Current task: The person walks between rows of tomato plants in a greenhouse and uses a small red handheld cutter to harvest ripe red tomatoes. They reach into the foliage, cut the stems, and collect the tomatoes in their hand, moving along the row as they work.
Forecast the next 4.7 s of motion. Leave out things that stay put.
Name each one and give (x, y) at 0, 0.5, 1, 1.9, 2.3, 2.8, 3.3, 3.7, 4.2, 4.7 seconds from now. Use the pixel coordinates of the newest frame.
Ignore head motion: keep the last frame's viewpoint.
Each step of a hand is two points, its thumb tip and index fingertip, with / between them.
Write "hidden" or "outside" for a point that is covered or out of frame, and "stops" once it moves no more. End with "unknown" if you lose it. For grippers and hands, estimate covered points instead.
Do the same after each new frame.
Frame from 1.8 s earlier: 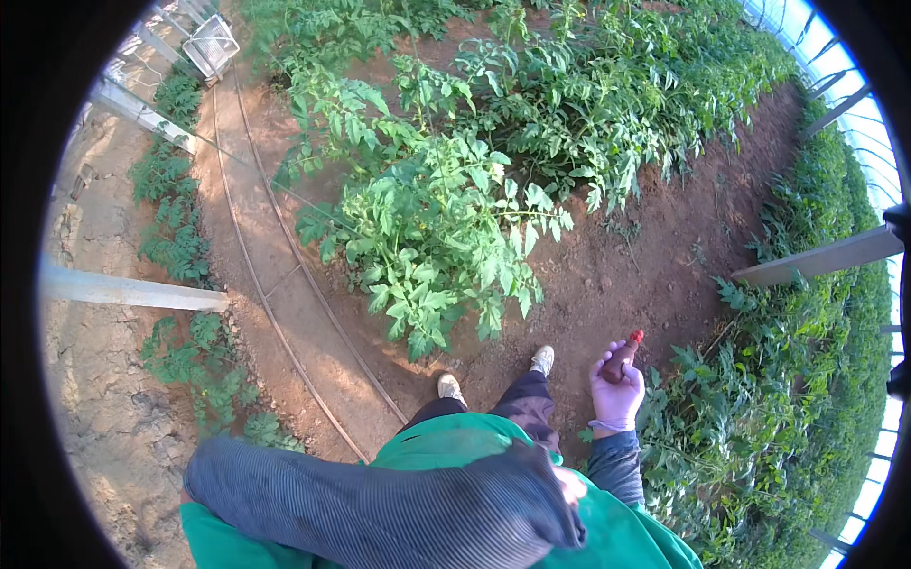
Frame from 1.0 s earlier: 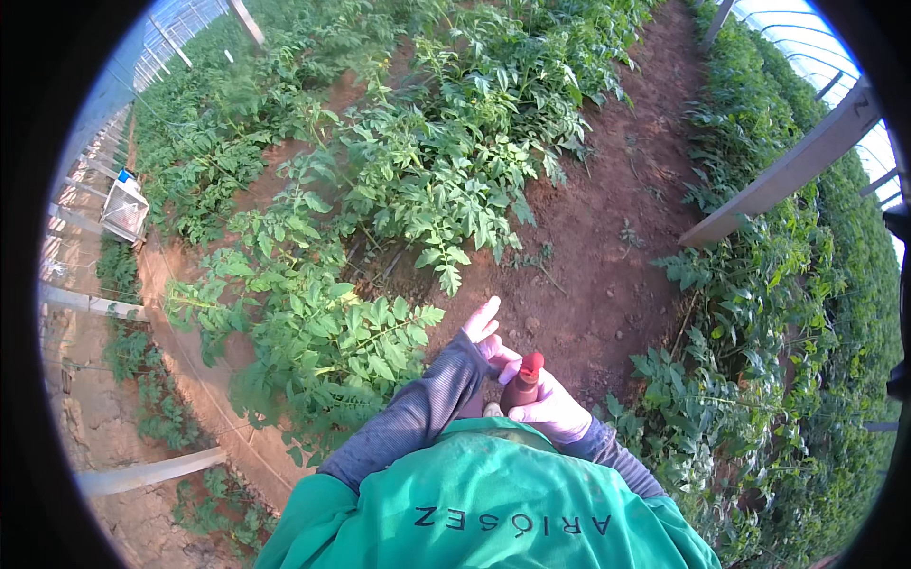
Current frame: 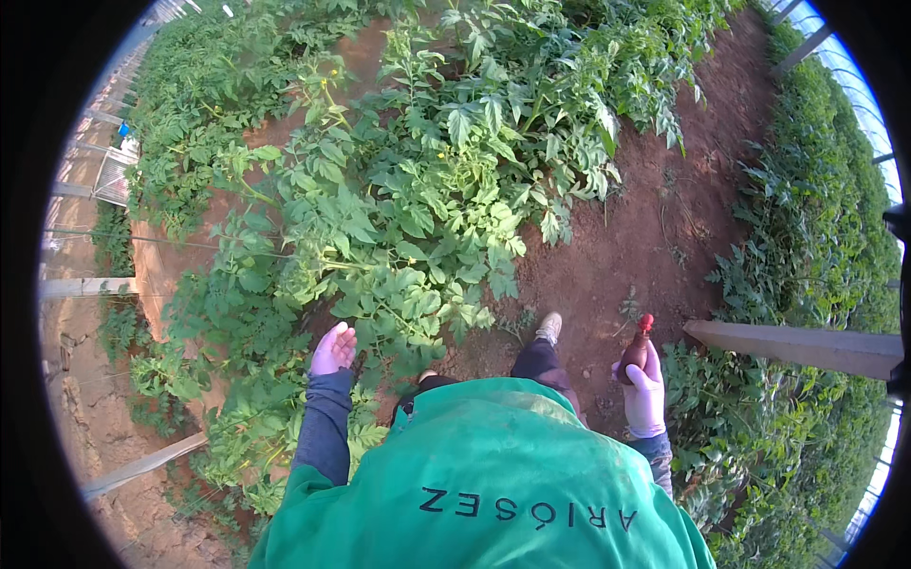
small dark red bottle with red nozzle: (635, 353) (646, 223) (521, 154) (481, 157) (482, 160) (516, 162) (653, 164) (752, 162) (762, 159) (745, 106)
left hand: (337, 329)/(345, 323) (443, 204)/(446, 204) (450, 192)/(448, 196) (456, 197)/(457, 202) (456, 196)/(457, 200) (444, 207)/(442, 206) (473, 218)/(471, 215) (625, 92)/(625, 95) (611, 29)/(615, 45) (588, 86)/(586, 96)
right hand: (632, 368)/(638, 338) (662, 229)/(653, 220) (534, 157)/(532, 146) (485, 162)/(484, 146) (485, 162)/(484, 150) (526, 157)/(520, 156) (668, 161)/(653, 163) (762, 166)/(750, 160) (771, 162)/(760, 157) (754, 107)/(744, 104)

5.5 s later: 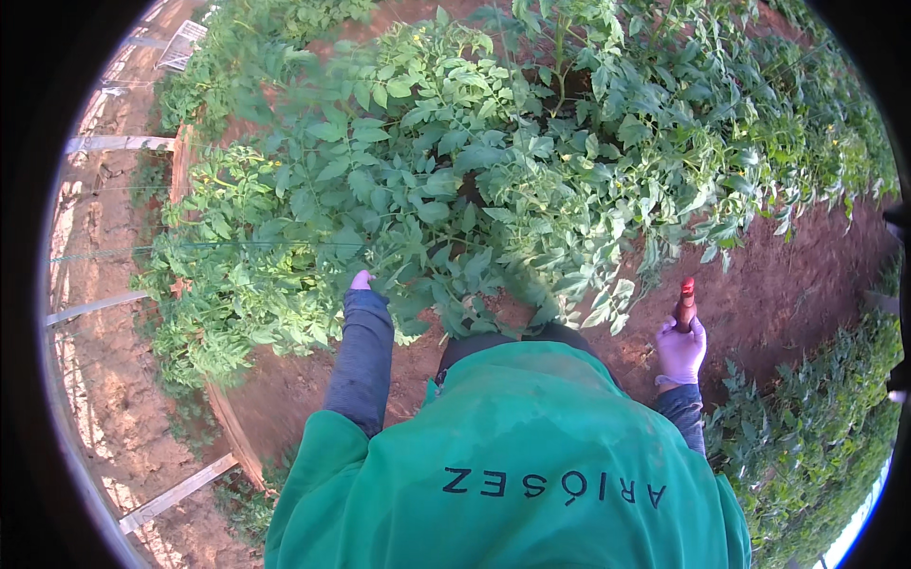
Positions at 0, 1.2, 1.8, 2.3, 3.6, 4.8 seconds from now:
small dark red bottle with red nozzle: (685, 307) (447, 250) (408, 253) (412, 256) (432, 242) (691, 404)
left hand: (368, 269)/(374, 271) (380, 259)/(384, 252) (383, 263)/(391, 255) (388, 254)/(398, 248) (385, 237)/(412, 240) (521, 189)/(504, 182)
right hand: (697, 320)/(685, 304) (456, 259)/(462, 236) (410, 261)/(415, 238) (415, 261)/(422, 240) (433, 249)/(444, 230) (700, 414)/(696, 402)

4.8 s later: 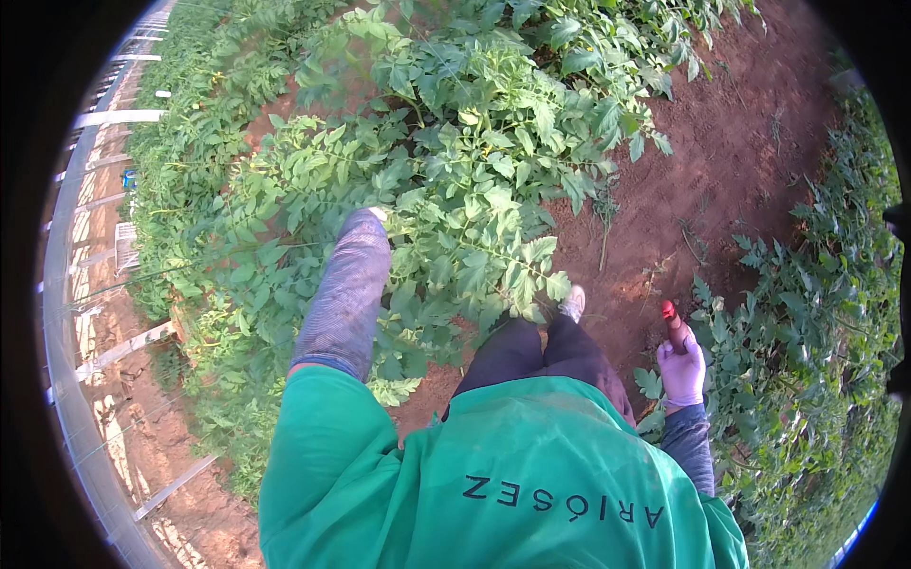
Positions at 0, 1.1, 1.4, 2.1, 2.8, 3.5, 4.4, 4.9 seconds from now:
small dark red bottle with red nozzle: (676, 329) (627, 306) (656, 297) (681, 251) (574, 234) (520, 172) (511, 173) (563, 226)
left hand: (391, 226)/(380, 227) (384, 244)/(377, 238) (404, 267)/(405, 260) (504, 190)/(500, 187) (464, 170)/(454, 165) (466, 174)/(463, 174) (465, 177)/(461, 171) (488, 162)/(484, 168)
right hand: (692, 336)/(684, 322) (642, 319)/(635, 302) (673, 309)/(664, 294) (696, 253)/(684, 246) (590, 235)/(579, 230) (522, 174)/(529, 166) (514, 177)/(519, 169) (575, 229)/(573, 224)

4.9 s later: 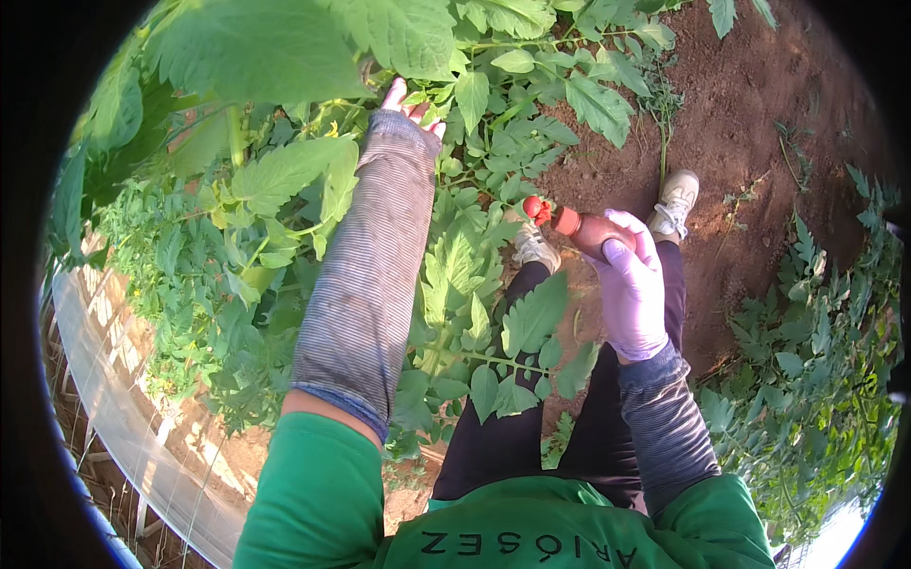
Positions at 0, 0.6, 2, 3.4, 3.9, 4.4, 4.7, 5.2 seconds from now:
small dark red bottle with red nozzle: (585, 230) (683, 229) hidden hidden hidden hidden hidden hidden
left hand: (400, 90)/(406, 95) (419, 58)/(419, 59) unknown
right hand: (614, 244)/(610, 214) (711, 243)/(705, 218) unknown

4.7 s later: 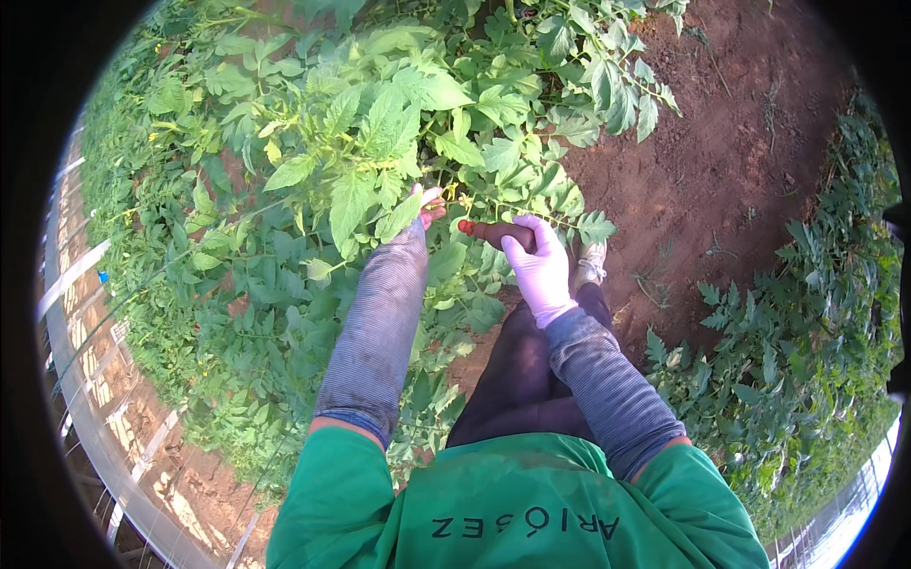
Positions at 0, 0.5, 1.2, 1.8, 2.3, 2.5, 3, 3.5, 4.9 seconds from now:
small dark red bottle with red nozzle: (500, 235) (596, 264) (812, 205) (795, 192) (774, 182) (775, 181) (791, 163) (813, 122) outside
left hand: (424, 183)/(430, 186) (422, 232)/(428, 232) outside (487, 25)/(495, 24) (523, 8)/(528, 12) (520, 20)/(520, 21) (553, 99)/(546, 94) (689, 152)/(688, 143) outside
right hand: (505, 240)/(515, 221) (619, 261)/(608, 246) (829, 216)/(815, 201) (814, 201)/(798, 190) (798, 193)/(779, 182) (800, 192)/(781, 182) (813, 169)/(796, 158) (834, 124)/(816, 115) unknown

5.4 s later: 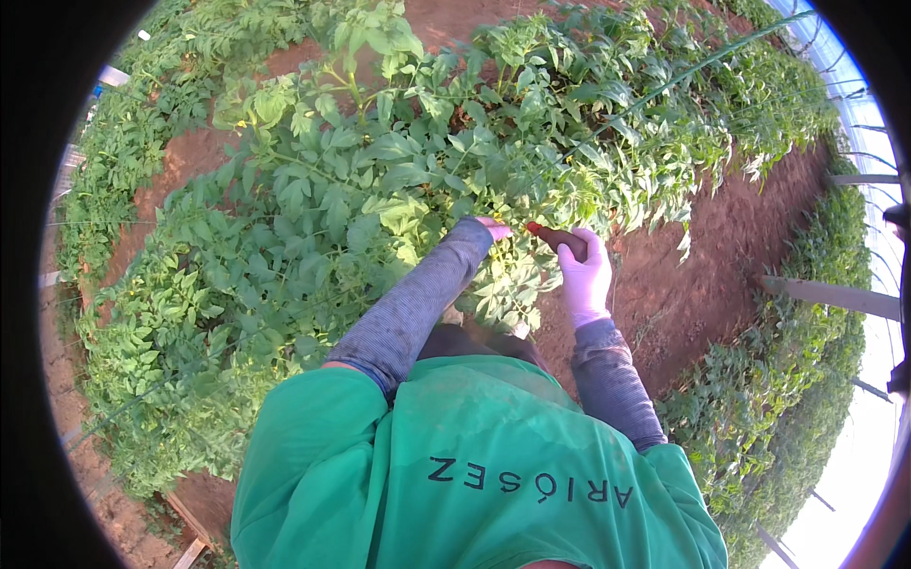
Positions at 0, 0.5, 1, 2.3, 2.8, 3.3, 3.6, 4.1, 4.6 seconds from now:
small dark red bottle with red nozzle: (561, 240) (535, 235) (559, 255) (601, 316) (681, 352) (708, 342) (711, 326) (719, 292) (726, 287)
left hand: (512, 233)/(500, 227) (509, 237)/(499, 231) (516, 232)/(511, 230) (404, 222)/(415, 225) (538, 290)/(533, 293) (555, 173)/(545, 151) (601, 203)/(578, 182) (637, 204)/(613, 184) (495, 203)/(478, 189)
right hand: (564, 246)/(577, 231) (538, 241)/(552, 224) (563, 263)/(577, 247) (620, 327)/(613, 311) (691, 361)/(683, 349) (717, 349)/(708, 339) (721, 329)/(710, 319) (730, 296)/(717, 285) (733, 294)/(725, 285)

